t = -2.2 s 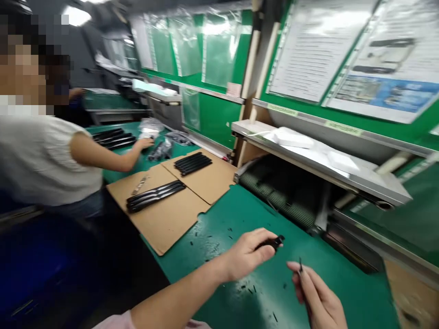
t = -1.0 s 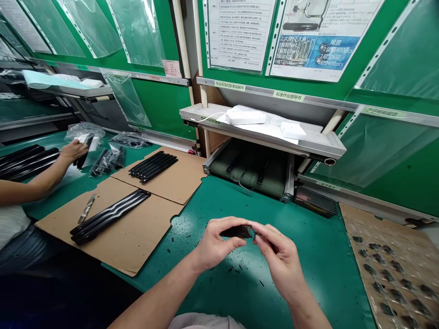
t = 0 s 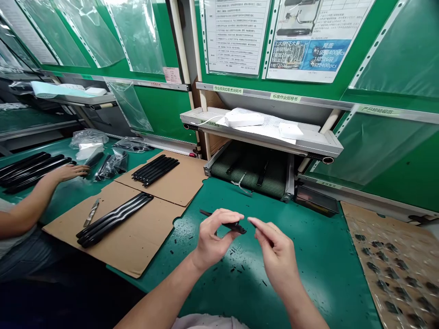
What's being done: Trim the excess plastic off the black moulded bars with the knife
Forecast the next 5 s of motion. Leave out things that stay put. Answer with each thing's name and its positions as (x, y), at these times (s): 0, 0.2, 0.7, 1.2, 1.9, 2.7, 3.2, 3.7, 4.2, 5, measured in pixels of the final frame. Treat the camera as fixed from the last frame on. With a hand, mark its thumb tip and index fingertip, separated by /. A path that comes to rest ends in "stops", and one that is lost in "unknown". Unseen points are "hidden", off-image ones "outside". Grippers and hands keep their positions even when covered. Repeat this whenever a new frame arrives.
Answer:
black moulded plastic bar: (224, 222) (232, 226) (242, 227) (218, 213) (222, 217) (217, 219) (218, 221) (216, 218) (212, 215) (226, 224)
craft knife with pink handle: (266, 239) (271, 238) (268, 264) (239, 287) (249, 263) (245, 254) (250, 256) (245, 273) (254, 257) (254, 257)
left hand: (239, 230)/(241, 222) (246, 235)/(251, 221) (231, 211)/(240, 213) (228, 206)/(224, 199) (232, 210)/(228, 203) (217, 204)/(224, 203) (223, 207)/(225, 205) (218, 204)/(224, 203) (211, 202)/(221, 217) (229, 210)/(232, 228)
right hand: (258, 232)/(249, 220) (258, 232)/(254, 222) (251, 246)/(252, 231) (238, 271)/(229, 276) (220, 275)/(239, 273) (220, 275)/(239, 262) (221, 272)/(240, 269) (219, 284)/(239, 286) (244, 250)/(235, 246) (242, 252)/(239, 250)

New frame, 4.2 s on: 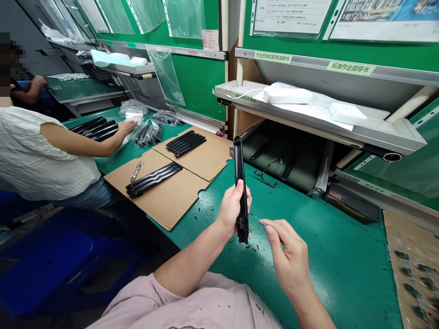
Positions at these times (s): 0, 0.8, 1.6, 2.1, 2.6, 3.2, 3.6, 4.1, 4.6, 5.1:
black moulded plastic bar: (241, 190) (253, 202) (245, 193) (258, 201) (252, 201) (254, 207) (246, 201) (224, 186) (243, 203) (245, 214)
craft knife with pink handle: (280, 239) (280, 239) (275, 243) (271, 244) (269, 240) (290, 237) (274, 235) (278, 261) (271, 250) (281, 230)
left hand: (242, 177)/(248, 195) (258, 189)/(258, 207) (243, 179)/(260, 181) (261, 190)/(274, 196) (253, 186)/(264, 190) (252, 190)/(263, 194) (248, 185)/(255, 187) (230, 197)/(238, 187) (254, 189)/(252, 191) (256, 193)/(252, 198)
right hand: (270, 231)/(260, 225) (267, 232)/(265, 229) (262, 234)/(265, 247) (258, 240)/(266, 255) (260, 236)/(260, 241) (272, 234)/(270, 235) (266, 234)/(262, 241) (257, 244)/(258, 255) (258, 248)/(253, 239) (267, 228)/(268, 222)

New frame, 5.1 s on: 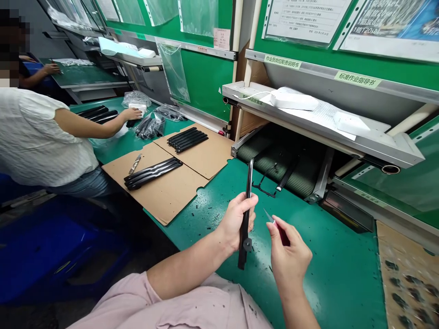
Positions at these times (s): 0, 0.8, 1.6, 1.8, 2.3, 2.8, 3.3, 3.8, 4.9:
black moulded plastic bar: (246, 214) (212, 215) (212, 206) (235, 188) (244, 209) (245, 207) (248, 215) (258, 218) (247, 203)
craft knife with pink handle: (280, 232) (279, 225) (312, 229) (274, 230) (272, 240) (272, 240) (272, 218) (318, 182) (273, 217)
left hand: (258, 194)/(253, 198) (253, 202)/(253, 207) (252, 203)/(249, 206) (241, 184)/(245, 188) (243, 183)/(251, 200) (243, 182)/(251, 199) (252, 190)/(252, 208) (262, 212)/(258, 225) (256, 210)/(253, 212)
right hand: (267, 229)/(267, 224) (270, 218)/(268, 208) (299, 221)/(301, 212) (277, 228)/(268, 234) (235, 244)/(254, 246) (263, 230)/(255, 221) (266, 217)/(265, 209) (312, 176)/(306, 174) (256, 228)/(270, 227)

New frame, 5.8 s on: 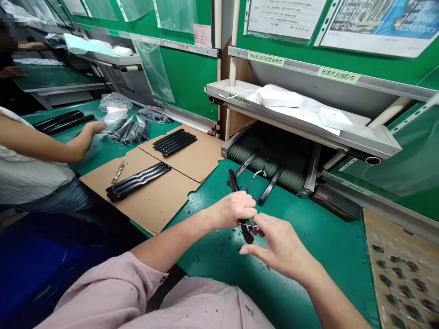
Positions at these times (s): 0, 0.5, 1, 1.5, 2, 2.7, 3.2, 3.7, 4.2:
black moulded plastic bar: (240, 207) (240, 211) (228, 237) (228, 243) (229, 246) (237, 197) (231, 191) (237, 197) (249, 216)
craft knife with pink handle: (259, 229) (269, 231) (281, 222) (277, 220) (273, 207) (254, 236) (259, 237) (268, 233) (287, 194)
left hand: (255, 218)/(242, 221) (249, 216)/(241, 219) (247, 226)/(245, 224) (246, 229)/(248, 221) (252, 233)/(248, 223) (235, 179)/(243, 182) (231, 174)/(238, 180) (236, 176)/(242, 190) (254, 195)/(255, 210)
right hand: (241, 245)/(259, 239) (243, 239)/(264, 242) (252, 214)/(262, 223) (247, 209)/(260, 216) (259, 199)/(268, 214) (237, 233)/(239, 229) (249, 235)/(239, 228) (253, 230)/(252, 224) (278, 189)/(278, 184)

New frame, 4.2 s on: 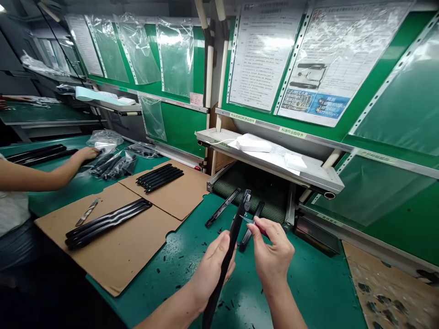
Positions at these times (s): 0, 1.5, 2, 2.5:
black moulded plastic bar: (228, 256) (201, 220) (194, 218) (178, 220)
craft knife with pink handle: (262, 230) (253, 276) (252, 274) (227, 319)
left hand: (233, 233)/(234, 248) (215, 248)/(215, 242) (207, 244)/(212, 241) (183, 218)/(191, 220)
right hand: (254, 226)/(254, 221) (225, 280)/(228, 281) (228, 276)/(227, 276) (212, 304)/(221, 328)

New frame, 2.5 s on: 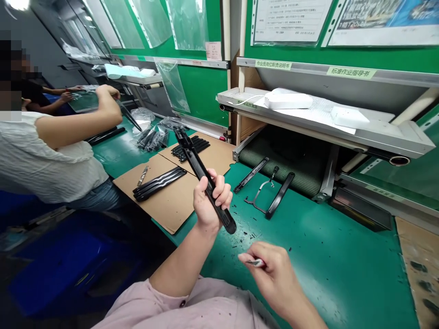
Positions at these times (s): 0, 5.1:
black moulded plastic bar: (205, 179) (161, 176)
left hand: (209, 177)/(217, 180) (201, 157)/(197, 155)

